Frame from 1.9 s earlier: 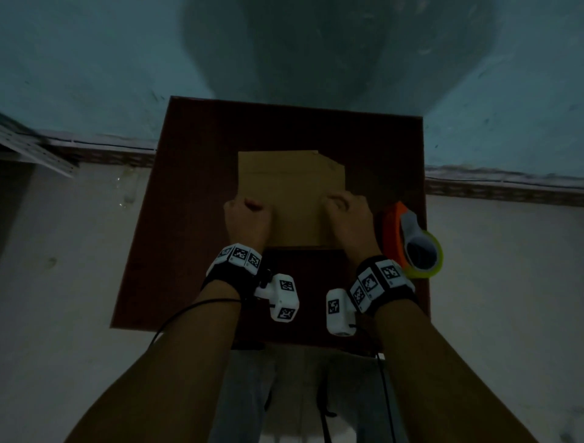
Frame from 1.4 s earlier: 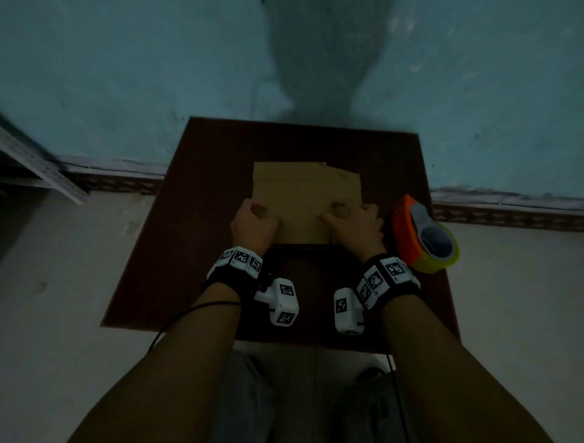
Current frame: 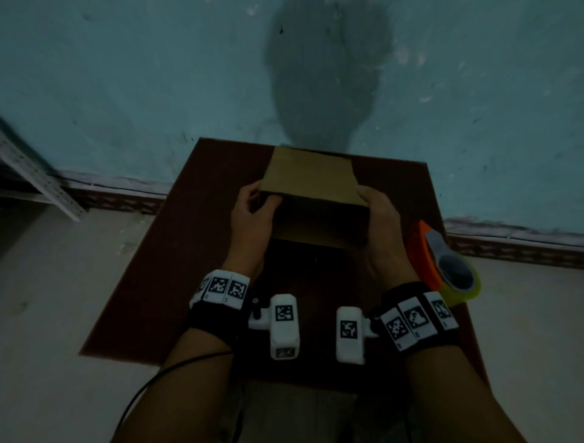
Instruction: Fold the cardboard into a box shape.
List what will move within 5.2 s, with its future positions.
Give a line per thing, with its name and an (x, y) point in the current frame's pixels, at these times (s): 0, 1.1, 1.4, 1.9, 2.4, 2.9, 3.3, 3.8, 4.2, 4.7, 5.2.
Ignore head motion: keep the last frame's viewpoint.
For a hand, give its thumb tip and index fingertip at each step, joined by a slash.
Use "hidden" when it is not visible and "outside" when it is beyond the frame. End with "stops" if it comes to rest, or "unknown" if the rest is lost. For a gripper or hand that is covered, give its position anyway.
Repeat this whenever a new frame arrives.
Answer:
brown cardboard box: (313, 196) (311, 192) (306, 194) (308, 200) (326, 207) (327, 211) (313, 207) (316, 218) (317, 227) (316, 232) (315, 247)
left hand: (280, 191)/(270, 179) (253, 182)/(262, 177) (243, 181)/(261, 176) (278, 200)/(251, 163) (309, 215)/(289, 168) (316, 248)/(287, 164) (285, 201)/(281, 175) (279, 195)/(273, 172) (276, 190)/(281, 189) (279, 195)/(282, 191) (282, 204)/(282, 201)
right hand: (359, 183)/(354, 184) (373, 188)/(358, 189) (364, 190)/(356, 182) (345, 190)/(363, 165) (348, 206)/(367, 189) (347, 207)/(359, 195) (350, 196)/(352, 187) (366, 182)/(368, 176) (361, 190)/(364, 186) (356, 193)/(359, 190) (351, 206)/(356, 202)

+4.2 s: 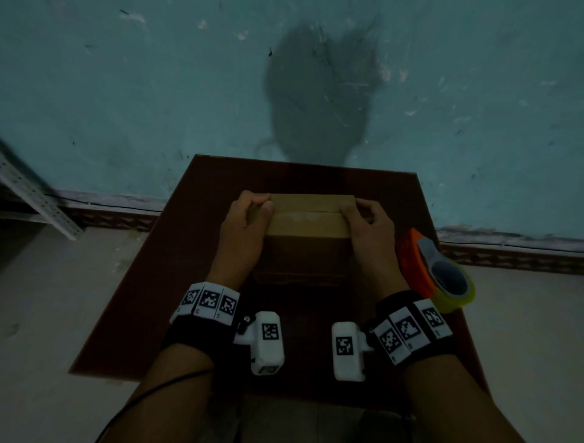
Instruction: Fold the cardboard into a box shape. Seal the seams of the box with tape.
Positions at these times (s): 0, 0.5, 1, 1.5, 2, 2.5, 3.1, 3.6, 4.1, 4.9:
brown cardboard box: (308, 236) (308, 242) (307, 257) (307, 258) (308, 260) (304, 260) (290, 264) (271, 274) stops
orange tape dispenser with tape roll: (436, 271) (436, 271) (436, 271) (444, 276) (429, 260) (390, 188) (287, 207) (271, 213) (269, 215) (265, 217)
left hand: (267, 201)/(272, 200) (270, 206)/(273, 202) (274, 215)/(274, 212) (273, 215)/(271, 209) (273, 216)/(271, 206) (271, 215)/(268, 203) (268, 214)/(269, 199) (219, 193)/(243, 205) (232, 198)/(241, 202) (230, 202)/(243, 205)
right hand: (350, 199)/(353, 196) (346, 203)/(349, 200) (342, 215)/(347, 212) (393, 253)/(421, 239) (406, 261)/(441, 252) (406, 173)/(405, 169) (280, 175)/(292, 187) (262, 183)/(283, 193) (260, 185)/(284, 196) (257, 187)/(283, 197)

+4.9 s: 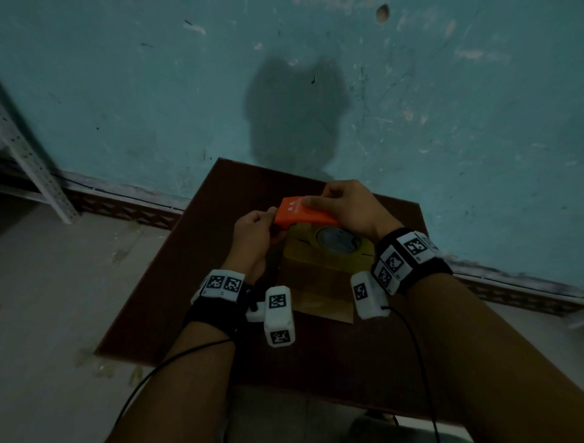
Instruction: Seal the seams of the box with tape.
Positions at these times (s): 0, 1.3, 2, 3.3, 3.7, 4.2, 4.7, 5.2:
brown cardboard box: (321, 274) (321, 274) (321, 274) (334, 285) (335, 285) (339, 285) (345, 280) (353, 281)
orange tape dispenser with tape roll: (322, 226) (332, 226) (334, 234) (336, 237) (335, 238) (347, 242) (402, 249) (459, 265)
left hand: (271, 208)/(281, 212) (272, 213)/(274, 215) (292, 240)/(292, 244) (330, 264)/(322, 242) (336, 267)/(322, 237) (330, 257)/(315, 226) (323, 257)/(306, 219) (328, 258)/(307, 218)
right hand: (303, 198)/(322, 210) (311, 195)/(332, 212) (307, 205)/(331, 219) (308, 208)/(331, 220) (306, 214)/(329, 222) (316, 217)/(339, 228) (373, 224)/(387, 235) (429, 242)/(446, 255)

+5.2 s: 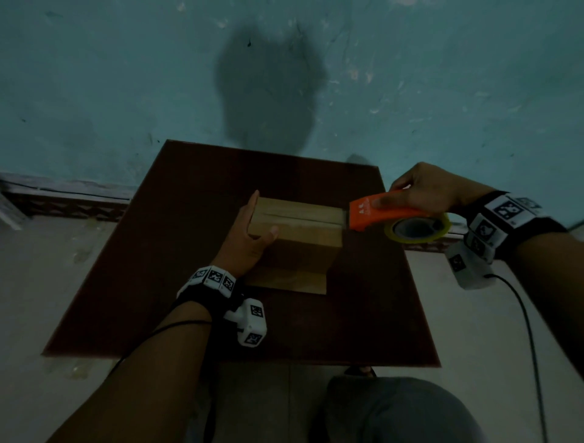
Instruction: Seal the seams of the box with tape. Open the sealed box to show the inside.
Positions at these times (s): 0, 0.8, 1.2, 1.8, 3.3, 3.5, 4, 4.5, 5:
brown cardboard box: (294, 245) (294, 244) (287, 239) (260, 235) (263, 231) (255, 228) (253, 229) (253, 226) (269, 164)
orange tape dispenser with tape roll: (400, 217) (390, 226) (381, 230) (338, 240) (342, 197) (341, 211) (352, 216) stops
left hand: (280, 228)/(257, 191) (279, 231)/(259, 191) (265, 203)/(246, 184) (294, 212)/(215, 188) (289, 193)/(215, 185) (244, 177)/(193, 178) (226, 178)/(196, 183) (228, 185)/(209, 183) (241, 188)/(221, 176)
right hand: (374, 200)/(392, 210) (358, 213)/(373, 217) (345, 212)/(365, 221) (309, 218)/(328, 233) (336, 197)/(352, 204) (338, 216)/(351, 212) (327, 198)/(327, 193) (295, 205)/(293, 199) (296, 180)/(309, 177)

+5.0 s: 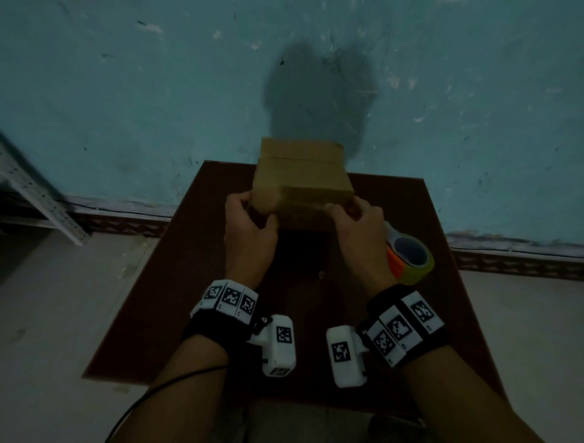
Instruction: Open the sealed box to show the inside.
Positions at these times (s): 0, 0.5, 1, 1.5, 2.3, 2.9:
brown cardboard box: (302, 185) (303, 208) (298, 220) (294, 226) (295, 225) (294, 221)
left hand: (273, 210)/(253, 198) (267, 232)/(256, 220) (244, 193)/(251, 211) (267, 195)/(274, 209) (237, 220)/(240, 220) (235, 186)/(238, 199)
right hand: (332, 200)/(346, 195) (338, 245)/(348, 232) (351, 196)/(341, 225) (334, 216)/(336, 232) (346, 219)/(345, 227) (348, 194)/(345, 204)

